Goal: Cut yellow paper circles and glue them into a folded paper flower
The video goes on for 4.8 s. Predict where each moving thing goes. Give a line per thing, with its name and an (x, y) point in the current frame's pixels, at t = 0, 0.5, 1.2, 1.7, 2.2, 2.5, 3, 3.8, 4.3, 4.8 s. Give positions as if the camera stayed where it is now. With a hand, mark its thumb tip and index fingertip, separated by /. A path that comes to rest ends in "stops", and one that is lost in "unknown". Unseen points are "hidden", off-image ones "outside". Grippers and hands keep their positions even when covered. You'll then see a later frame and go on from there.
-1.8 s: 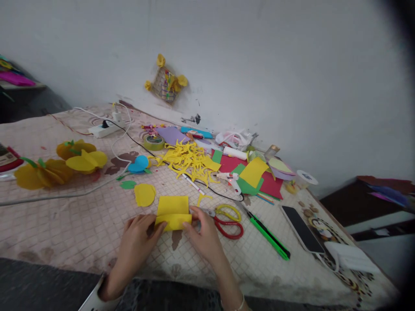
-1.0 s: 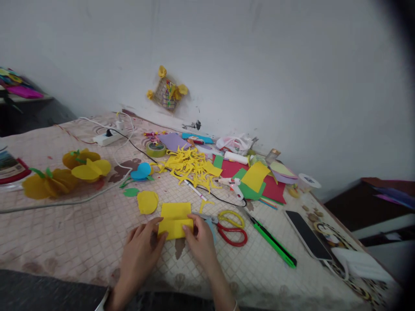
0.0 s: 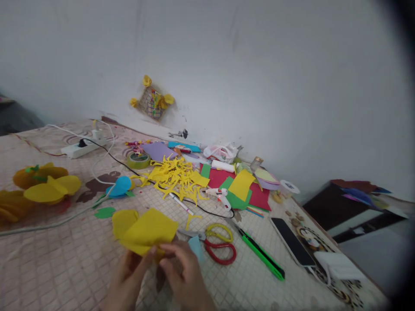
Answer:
small folded yellow paper: (161, 251) (196, 179) (185, 203) (172, 235) (179, 209) (188, 198) (184, 196) (176, 192) (177, 191) (180, 193)
larger yellow paper sheet: (149, 231) (168, 183) stops
light blue paper template: (196, 248) (196, 248) (196, 248) (196, 248) (209, 219) (202, 188) (187, 200) (182, 191) (183, 193) (185, 194)
left hand: (154, 243)/(151, 235) (168, 183)/(159, 174) (186, 198)/(187, 195) (172, 226)/(172, 234) (178, 203)/(180, 207) (187, 200)/(186, 199) (182, 198)/(173, 206) (175, 190)/(168, 201) (177, 191)/(170, 202) (179, 193)/(172, 203)
right hand: (168, 253)/(163, 245) (197, 180)/(198, 176) (189, 193)/(188, 192) (200, 221)/(200, 228) (205, 222)/(205, 221) (199, 193)/(199, 190) (191, 205)/(193, 192) (198, 195)/(197, 203) stops

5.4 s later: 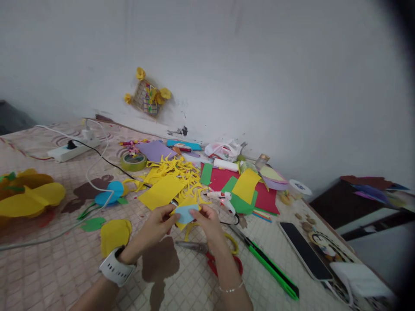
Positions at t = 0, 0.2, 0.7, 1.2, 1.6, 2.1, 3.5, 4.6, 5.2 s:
left hand: (183, 215)/(178, 222) (182, 220)/(182, 223) (183, 213)/(180, 218) (180, 211)/(175, 216) (182, 210)/(179, 213) (182, 211)/(178, 215) stops
right hand: (190, 210)/(191, 214) (190, 210)/(190, 212) (189, 211)/(191, 213) (206, 200)/(198, 214) (192, 208)/(193, 214) stops

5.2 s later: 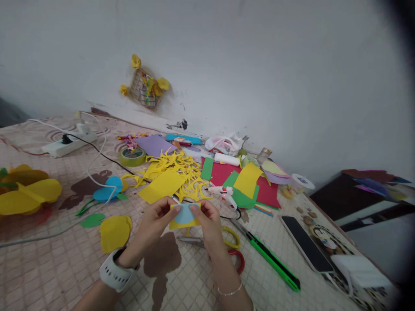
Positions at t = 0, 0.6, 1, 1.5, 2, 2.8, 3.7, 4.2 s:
small folded yellow paper: (184, 217) (183, 220) (183, 223) (183, 222) (179, 223) (173, 214) (182, 215) (182, 215)
light blue paper template: (184, 214) (183, 218) (183, 220) (183, 220) (179, 219) (176, 209) (184, 214) (184, 214)
left hand: (182, 207)/(176, 213) (183, 209)/(180, 212) (182, 210)/(179, 214) (183, 210)/(182, 212) (181, 211)/(177, 217) (181, 208)/(179, 205) (187, 214)/(188, 212) (187, 214)/(188, 211)
right hand: (191, 205)/(194, 210) (189, 208)/(192, 214) (190, 209)/(191, 212) (189, 209)/(191, 214) (192, 208)/(193, 212) (187, 213)/(188, 217) (190, 210)/(192, 215) (189, 209)/(192, 215)

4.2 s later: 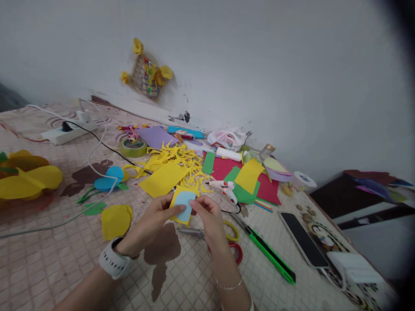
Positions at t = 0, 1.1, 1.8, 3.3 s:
right hand: (190, 201)/(193, 207) (190, 202)/(194, 206) (192, 200)/(194, 203) (222, 253)/(214, 234)

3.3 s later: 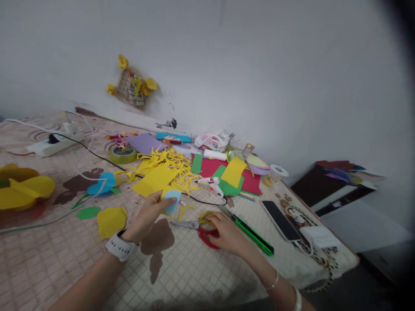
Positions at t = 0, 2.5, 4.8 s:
small folded yellow paper: (171, 201) (158, 157) (192, 167)
light blue paper template: (172, 201) (159, 158) (193, 170)
scissors with red and yellow handles: (200, 227) (188, 170) (237, 149)
left hand: (177, 195)/(174, 201) (172, 149)/(167, 152) (202, 170)/(198, 177)
right hand: (211, 239)/(204, 223) (176, 180)/(171, 178) (208, 171)/(216, 167)

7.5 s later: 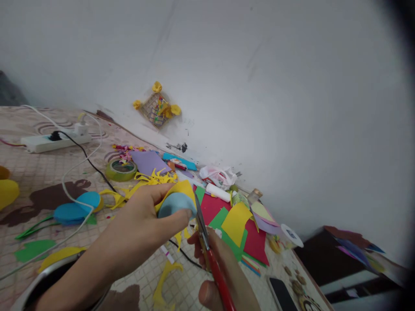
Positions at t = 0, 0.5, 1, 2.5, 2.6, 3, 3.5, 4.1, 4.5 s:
small folded yellow paper: (177, 200) (176, 201) (176, 202) (176, 203) (176, 203) (176, 203) (189, 217) (203, 234) (214, 227)
light blue paper template: (177, 206) (177, 207) (176, 207) (177, 208) (177, 208) (177, 208) (188, 221) (202, 236) (213, 229)
scissors with red and yellow handles: (206, 243) (205, 240) (206, 241) (210, 245) (210, 245) (210, 245) (238, 246) (249, 230) (260, 221)

